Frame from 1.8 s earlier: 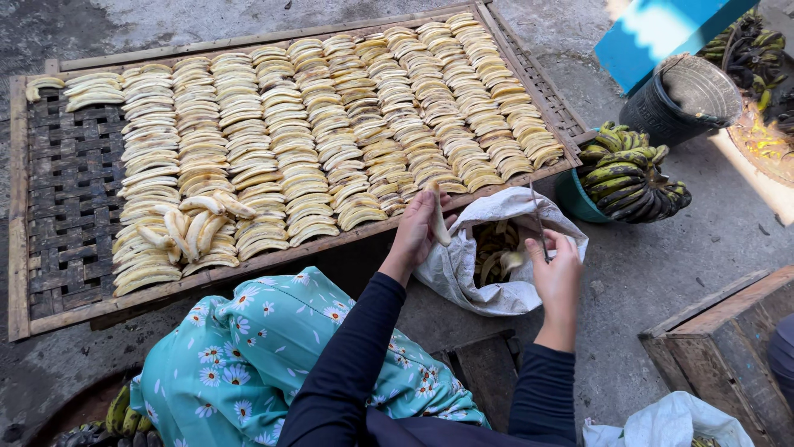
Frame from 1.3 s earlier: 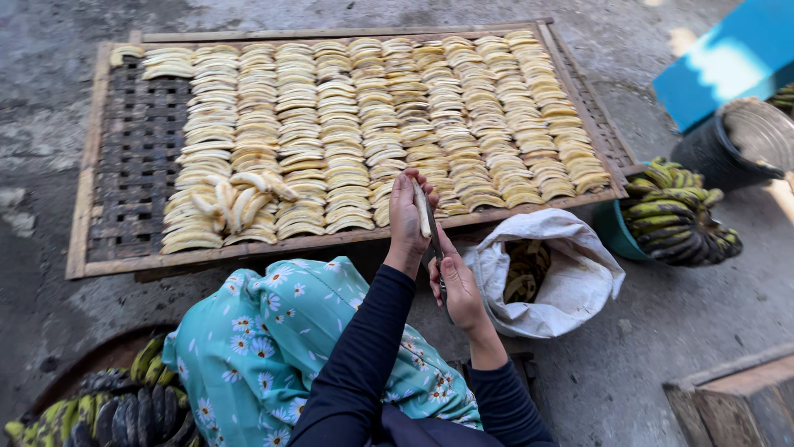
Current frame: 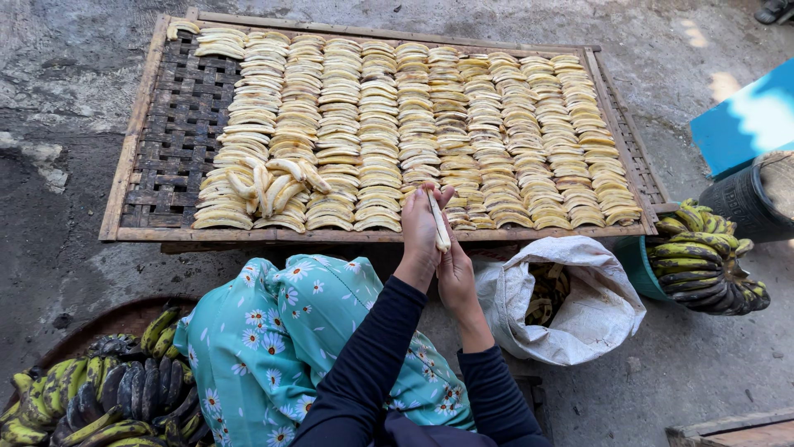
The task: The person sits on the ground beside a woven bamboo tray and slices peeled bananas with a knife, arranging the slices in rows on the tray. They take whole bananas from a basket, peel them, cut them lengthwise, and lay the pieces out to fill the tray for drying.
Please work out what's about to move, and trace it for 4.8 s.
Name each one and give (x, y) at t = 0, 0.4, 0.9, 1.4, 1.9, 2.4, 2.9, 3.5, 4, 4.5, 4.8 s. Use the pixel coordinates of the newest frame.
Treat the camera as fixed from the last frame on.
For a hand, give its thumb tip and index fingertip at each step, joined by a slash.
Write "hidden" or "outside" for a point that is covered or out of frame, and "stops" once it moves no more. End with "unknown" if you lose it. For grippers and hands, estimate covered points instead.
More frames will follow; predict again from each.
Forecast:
kitchen knife with grey handle: (440, 246) (434, 233) (352, 121) (412, 141) (474, 184) (494, 174) (544, 227) (599, 285) (594, 287) (591, 289) (597, 281)
small banana: (438, 220) (430, 212) (335, 137) (295, 154) hidden hidden hidden hidden hidden hidden hidden
small green-yellow banana: hidden hidden hidden hidden hidden (94, 405) (203, 166) (554, 239) (520, 225) (531, 219) (497, 203)
left hand: (419, 191)/(431, 189) (403, 187)/(417, 181) (344, 115)/(351, 111) (297, 133)/(259, 124) (150, 402)/(105, 397) (135, 380)/(132, 383) (224, 159)/(228, 165) (548, 248)/(563, 225) (532, 261)/(552, 247) (515, 206)/(536, 200) (497, 204)/(501, 187)
right hand: (443, 244)/(442, 219) (427, 230)/(424, 214) (371, 135)/(357, 91) (418, 164)/(433, 127) (469, 171)/(475, 149) (489, 177)/(497, 159) (543, 230)/(539, 216) (590, 282)/(605, 245) (567, 265)/(564, 254) (609, 276)/(579, 283) (578, 278)/(593, 269)

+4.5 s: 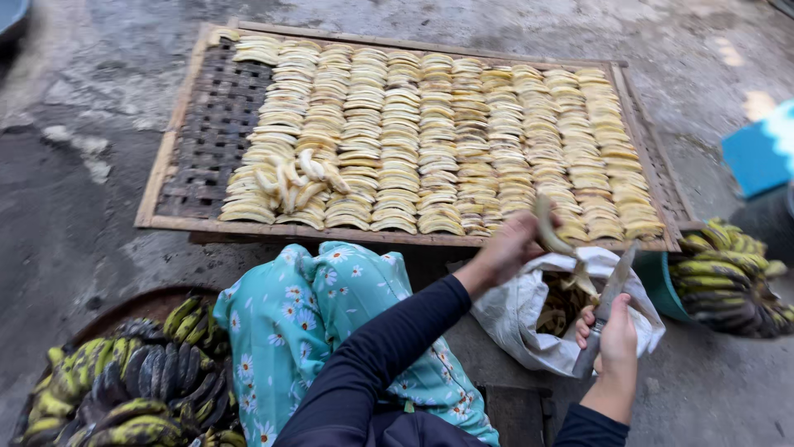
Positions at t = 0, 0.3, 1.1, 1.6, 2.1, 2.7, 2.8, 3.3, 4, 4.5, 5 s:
kitchen knife with grey handle: (608, 304) (614, 295) (596, 250) (588, 240) (645, 258) (708, 291) (693, 300) (584, 272) (430, 232) (451, 212) (470, 193)
small green-yellow banana: (548, 228) (514, 212) (546, 246) (520, 261) (554, 286) (540, 248) (526, 223) (461, 206) (423, 202) stops
left hand: (532, 215)/(553, 210) (514, 213)/(519, 196) (537, 228)/(550, 230) (551, 268)/(543, 262) (550, 279)/(565, 267) (533, 251)/(536, 235) (519, 220)/(513, 197) (440, 174)/(451, 175) (397, 164)/(414, 166) (399, 170)/(415, 174) (395, 168)/(415, 165)
right hand: (628, 292)/(597, 298) (595, 291)/(611, 284) (567, 257)/(565, 256) (563, 253)/(558, 253) (613, 256)/(612, 259) (666, 282)/(662, 286) (655, 299)/(654, 303) (494, 266)/(494, 233) (439, 246)/(438, 216) (430, 226)/(430, 197) (418, 213)/(421, 185)

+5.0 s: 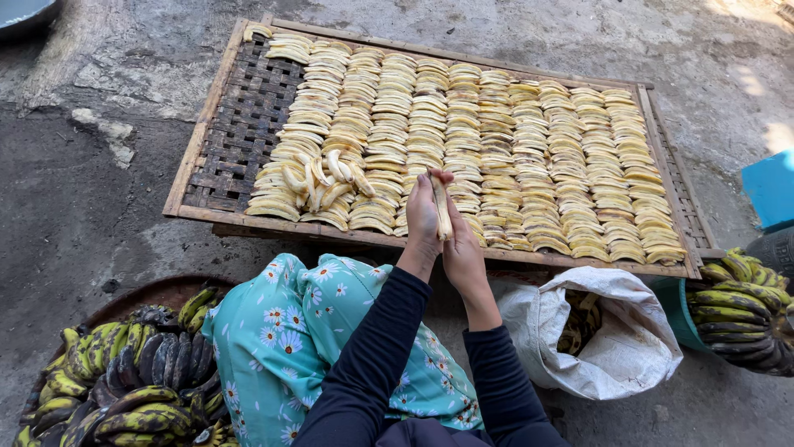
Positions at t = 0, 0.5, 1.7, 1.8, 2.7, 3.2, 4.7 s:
kitchen knife with grey handle: (496, 206) (515, 190) (612, 280) (609, 275) (632, 291) (654, 324) (607, 369)
small dark-skinned banana: hidden hidden hidden hidden (105, 411) (264, 205) (570, 217)
left hand: (420, 174)/(440, 173) (467, 183)/(469, 184) (115, 344)/(84, 342) (124, 381)/(80, 399) (138, 384)/(114, 401) (262, 203)/(286, 190) (569, 217)/(566, 189)
right hand: (442, 221)/(446, 193) (508, 208)/(540, 178) (648, 273)/(609, 269) (651, 271)/(616, 262) (651, 292)/(641, 279) (674, 328)/(675, 308) (632, 363)/(598, 351)

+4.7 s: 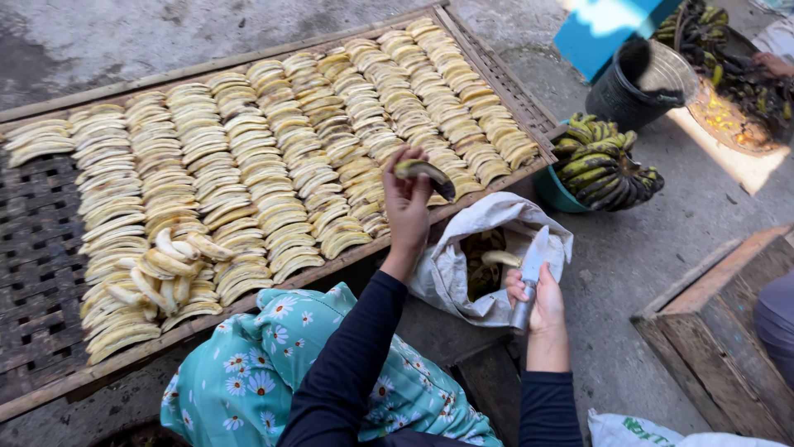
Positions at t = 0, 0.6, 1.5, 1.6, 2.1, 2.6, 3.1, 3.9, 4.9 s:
kitchen knife with grey handle: (531, 273) (308, 226) (345, 229) (388, 216) (477, 242) (254, 171) (367, 171) (372, 192) (403, 164)
small dark-skinned banana: (427, 174) (291, 184) (314, 205) (312, 206) (275, 194) (245, 188) (258, 188) (329, 203) (326, 215)
left hand: (426, 175)/(409, 151) (279, 176)/(285, 160) (298, 195)/(317, 186) (293, 197)/(318, 195) (276, 188)/(276, 171) (260, 195)/(244, 177) (240, 191)/(240, 177) (319, 196)/(341, 191) (320, 197)/(341, 201)
right hand: (546, 257)/(518, 263) (324, 240)/(313, 196) (349, 218)/(333, 210) (392, 205)/(378, 197) (475, 222)/(479, 201) (245, 187)/(248, 174) (354, 173)/(348, 174) (356, 226)/(356, 205) (387, 185)/(383, 184)

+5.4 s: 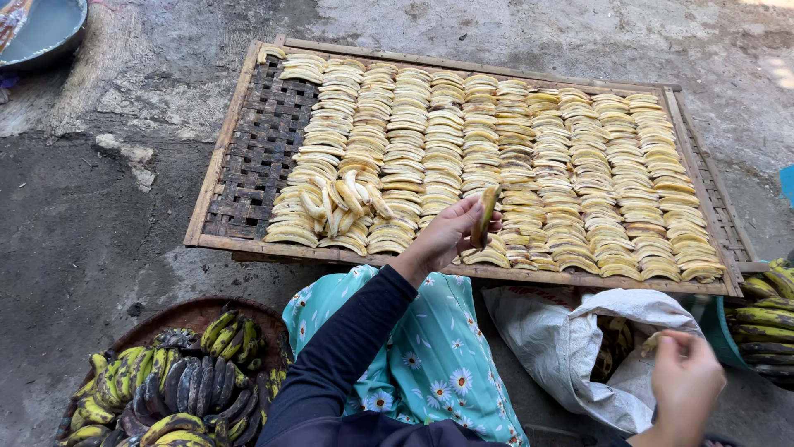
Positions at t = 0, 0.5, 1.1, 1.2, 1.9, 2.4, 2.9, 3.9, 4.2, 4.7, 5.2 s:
kitchen knife with grey handle: (563, 212) (546, 207) (526, 205) (523, 205) (502, 203) (454, 207) (359, 218) (360, 223) (367, 226) (384, 192) (400, 162)
small dark-skinned banana: (484, 217) (505, 212) (457, 181) (453, 179) (457, 217) (421, 207) (343, 191) (350, 199) (355, 202) (362, 198) (355, 191)
left hand: (478, 205)/(493, 204) (507, 230)/(504, 205) (447, 178)/(449, 162) (441, 172)/(446, 159) (454, 204)/(469, 210) (393, 182)/(403, 182) (310, 174)/(332, 170) (309, 172)/(331, 170) (318, 173)/(339, 172) (331, 165)/(358, 159) (362, 169)/(335, 167)
right hand: (666, 336)/(669, 336) (513, 215)/(514, 210) (645, 273)/(657, 268) (633, 280)/(647, 273) (471, 221)/(468, 199) (421, 213)/(430, 201) (379, 240)/(368, 205) (371, 238)/(361, 206) (370, 230)/(362, 199) (367, 208)/(358, 177) (404, 179)/(411, 136)

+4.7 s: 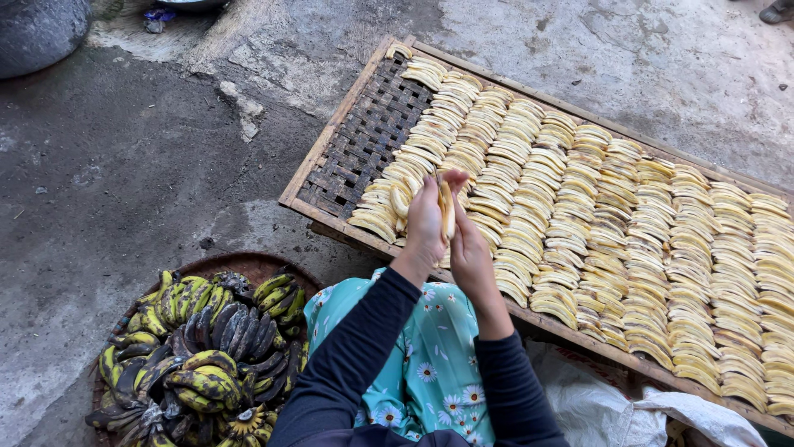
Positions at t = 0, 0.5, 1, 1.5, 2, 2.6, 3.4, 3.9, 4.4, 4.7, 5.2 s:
kitchen knife with grey handle: (473, 213) (495, 188) (604, 262) (610, 268) (617, 276) (523, 228) (509, 239) (550, 274) (703, 418) outside hidden
small blackened green banana: hidden hidden hidden (184, 373) (165, 354) (485, 189) (492, 237) (520, 262) (476, 218) (483, 228) (522, 258)
left hand: (429, 171)/(456, 173) (448, 183)/(423, 173) (306, 246)/(291, 232) (212, 392)/(209, 365) (151, 338)/(173, 334) (496, 198)/(478, 175) (505, 247)/(512, 217) (515, 268)/(533, 244) (451, 200)/(475, 199) (474, 212)/(483, 211) (512, 249)/(517, 232)
right hand: (452, 223)/(453, 191) (493, 206)/(515, 167) (596, 267)/(619, 250) (609, 270)/(637, 249) (614, 277)/(636, 261) (522, 252)/(552, 212) (510, 268)/(532, 244) (573, 259)/(540, 276) (744, 416)/(690, 398) outside (543, 308)/(556, 290)

